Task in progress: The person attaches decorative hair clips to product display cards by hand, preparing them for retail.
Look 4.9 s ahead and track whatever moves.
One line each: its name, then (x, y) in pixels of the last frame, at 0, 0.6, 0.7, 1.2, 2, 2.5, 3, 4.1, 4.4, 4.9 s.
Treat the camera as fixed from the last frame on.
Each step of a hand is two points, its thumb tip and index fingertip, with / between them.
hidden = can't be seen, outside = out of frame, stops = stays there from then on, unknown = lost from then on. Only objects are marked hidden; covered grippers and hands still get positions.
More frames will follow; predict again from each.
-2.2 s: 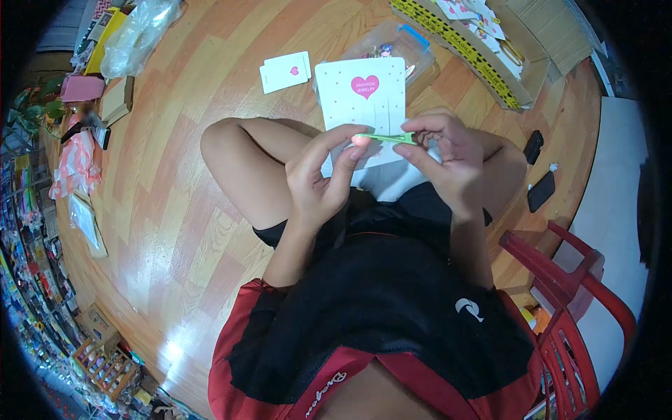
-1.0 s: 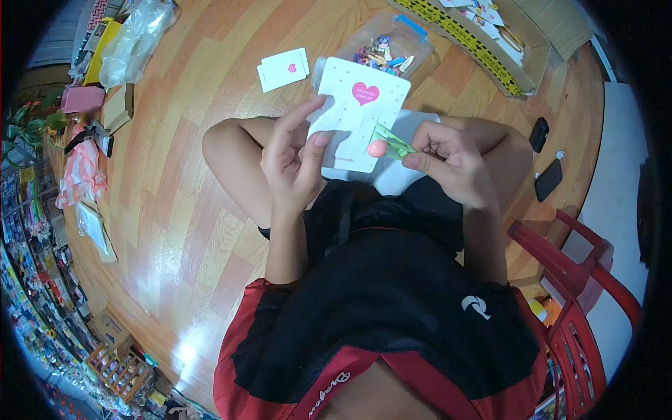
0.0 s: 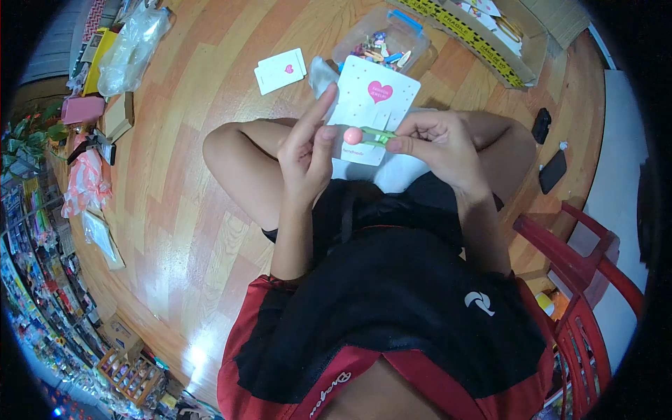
green hair clip with pink ball: (370, 136) (368, 126) (368, 125) (371, 127) (371, 126) (383, 106) hidden hidden hidden hidden
white display card with pink heart: (371, 110) (371, 105) (370, 105) (374, 110) (374, 109) (385, 90) outside hidden hidden hidden
left hand: (333, 121)/(324, 90) (333, 119)/(325, 87) (335, 118)/(325, 87) (333, 118)/(329, 86) (336, 121)/(328, 87) (360, 128)/(366, 124) (343, 110)/(353, 115) (350, 100)/(351, 111) stops
right hand: (391, 146)/(392, 145) (388, 138)/(391, 137) (387, 137)/(388, 137) (393, 139)/(381, 133) (396, 142)/(381, 130) (407, 122)/(394, 119) (497, 15)/(485, 18) (495, 38)/(513, 43) (504, 47)/(516, 63) (531, 36)/(531, 46)

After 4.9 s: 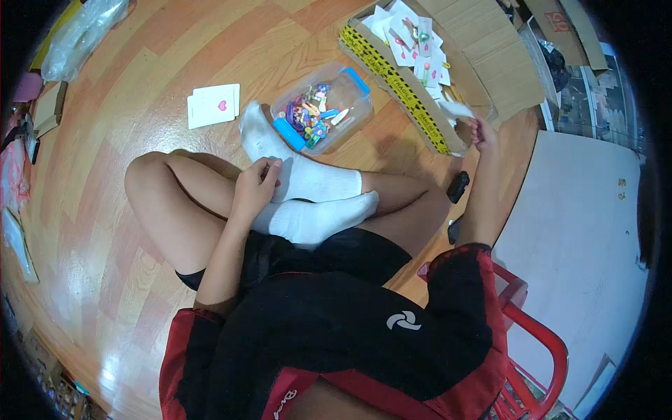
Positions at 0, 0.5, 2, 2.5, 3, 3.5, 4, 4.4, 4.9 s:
white display card with pink heart: (456, 109) (329, 127) (203, 101) (217, 103) (222, 103) (221, 107) (234, 86) (242, 97) (241, 98)
rainbow hair clip: hidden hidden hidden hidden (346, 92) (362, 127) (326, 134) (280, 129) (263, 109)
left hand: (279, 163)/(277, 170) (282, 170)/(282, 150) (204, 101)/(181, 84) (206, 106)/(200, 94) (207, 118)/(196, 112) (210, 128)/(198, 119) (214, 96)/(214, 98) (219, 104)/(222, 98) (215, 108)/(222, 99)
right hand: (475, 111)/(471, 120) (354, 164)/(355, 157) (360, 146)/(357, 145) (335, 100)/(340, 93) (349, 98)/(351, 85) (363, 136)/(365, 127) (331, 148)/(335, 138) (290, 133)/(291, 128) (273, 112)/(278, 111)

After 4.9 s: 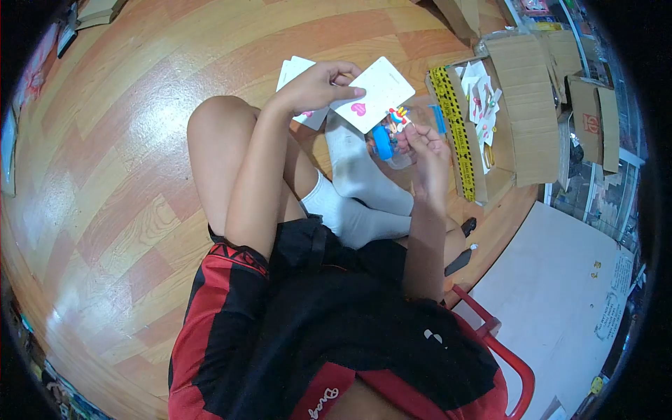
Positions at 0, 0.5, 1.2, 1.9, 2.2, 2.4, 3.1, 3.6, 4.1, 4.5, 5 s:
white display card with pink heart: (373, 94) (374, 93) (378, 102) (382, 104) (379, 101) (380, 105) (499, 87) (479, 105) stops
rainbow hair clip: (399, 118) (400, 108) (392, 109) (398, 106) (396, 104) (396, 106) (507, 100) hidden hidden hidden hidden
white display card with pink heart: hidden hidden hidden hidden hidden hidden hidden (313, 88) (315, 94) (307, 87) (328, 65)
left hand: (364, 94)/(366, 88) (366, 92)/(370, 87) (368, 99)/(374, 86) (377, 109)/(384, 100) (377, 107)/(385, 96) (377, 110)/(385, 99) (364, 74)/(366, 74) (315, 98)/(286, 75) (315, 110)/(288, 77) (310, 99)/(281, 82) (327, 64)/(319, 59)
right hand: (410, 126)/(409, 126) (410, 120)/(408, 119) (400, 116)/(399, 119) (409, 113)/(405, 112) (407, 113)/(402, 110) (404, 118)/(404, 116) (505, 115)/(489, 105) (491, 165)/(487, 161) (479, 160)/(483, 165) (484, 163)/(489, 166) (445, 143)/(441, 136)

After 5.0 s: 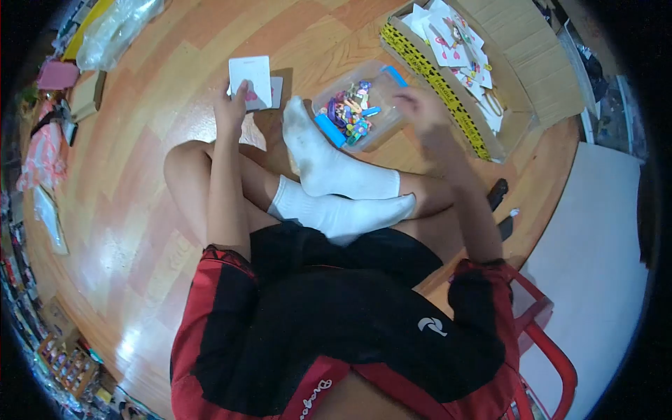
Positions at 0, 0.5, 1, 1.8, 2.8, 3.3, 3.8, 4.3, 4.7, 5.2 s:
white display card with pink heart: (250, 82) (256, 67) (261, 68) (295, 85) (297, 84) (304, 85) (302, 88) (305, 88) (303, 82) (430, 27)
blue hair clip with black lettering: hidden hidden (369, 91) (310, 91) (292, 99) (293, 93) (290, 95) (286, 95) (285, 87) (430, 24)
left hand: (246, 82)/(242, 80) (229, 67)/(234, 67) (229, 72)/(237, 70) (259, 89)/(265, 82) (254, 89)/(262, 78) (265, 93)/(272, 86) (261, 98)/(272, 88) (263, 98)/(275, 89) (261, 92)/(273, 75) (259, 76)/(271, 77)
right hand: (399, 103)/(396, 97) (371, 112)/(372, 111) (377, 111)/(374, 100) (318, 98)/(319, 90) (302, 106)/(306, 101) (306, 101)/(310, 102) (304, 103)/(310, 99) (301, 102)/(305, 98) (294, 100)/(304, 88) (441, 31)/(429, 24)

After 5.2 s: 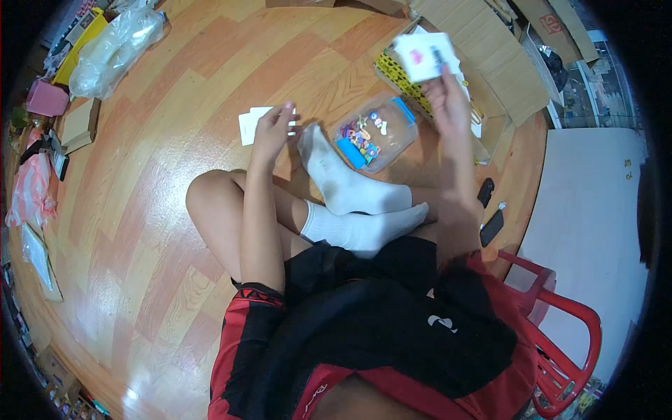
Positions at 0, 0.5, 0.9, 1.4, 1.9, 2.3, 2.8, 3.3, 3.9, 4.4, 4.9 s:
white display card with pink heart: (425, 57) (433, 68) stops
white display card with pink heart: hidden (274, 119) (274, 121) (288, 104) (269, 117) (272, 97) (328, 93) (333, 106) (341, 116) (231, 88) (253, 93)
peach hair clip with green and yellow decoration: hidden hidden hidden hidden hidden (368, 124) (350, 106) (334, 123) (290, 153) (261, 176) (267, 165)
white display card with pink heart: hidden hidden hidden hidden (289, 107) (276, 118) stops
left hand: (294, 103)/(299, 106) (276, 128)/(242, 128) (273, 138)/(237, 140) (278, 113)/(277, 114) (258, 125)/(251, 134) (267, 103)/(272, 106) (315, 107)/(323, 112) (329, 115)/(330, 115) (334, 121)/(325, 132) (219, 105)/(222, 104) (237, 95)/(244, 98)
right hand: (447, 65)/(436, 58) (451, 117)/(444, 119) (477, 133)/(476, 137) (421, 119)/(421, 111) (365, 136)/(370, 134) (375, 121)/(381, 111) (351, 124)/(353, 123) (327, 134)/(344, 110) (332, 138)/(337, 135) (285, 182)/(280, 171) (274, 171)/(275, 164)

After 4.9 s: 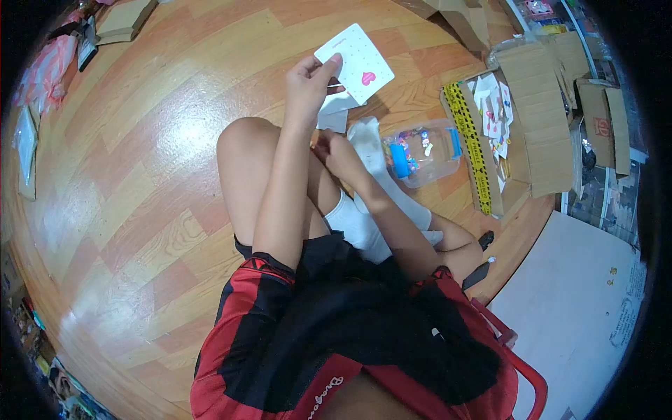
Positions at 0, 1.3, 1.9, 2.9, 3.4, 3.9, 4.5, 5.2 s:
white display card with pink heart: (354, 64) (381, 101) (385, 98) (389, 103) (386, 108) (450, 118) (495, 121) (495, 121)
peach hair clip with green and yellow decoration: (315, 138) (396, 124) (396, 121) (394, 112) (396, 115) (472, 125) hidden hidden
left hand: (338, 58)/(340, 64) (380, 81)/(383, 91) (384, 82)/(387, 92) (389, 86)/(390, 90) (391, 89)/(392, 102) (364, 71)/(372, 90) (340, 106)/(319, 88) (339, 118)/(328, 91)
right hand: (318, 146)/(322, 139) (404, 136)/(408, 136) (404, 132)/(407, 134) (401, 118)/(407, 123) (405, 125)/(409, 124) (483, 139)/(471, 135) (457, 182)/(446, 184) (453, 178)/(440, 177)

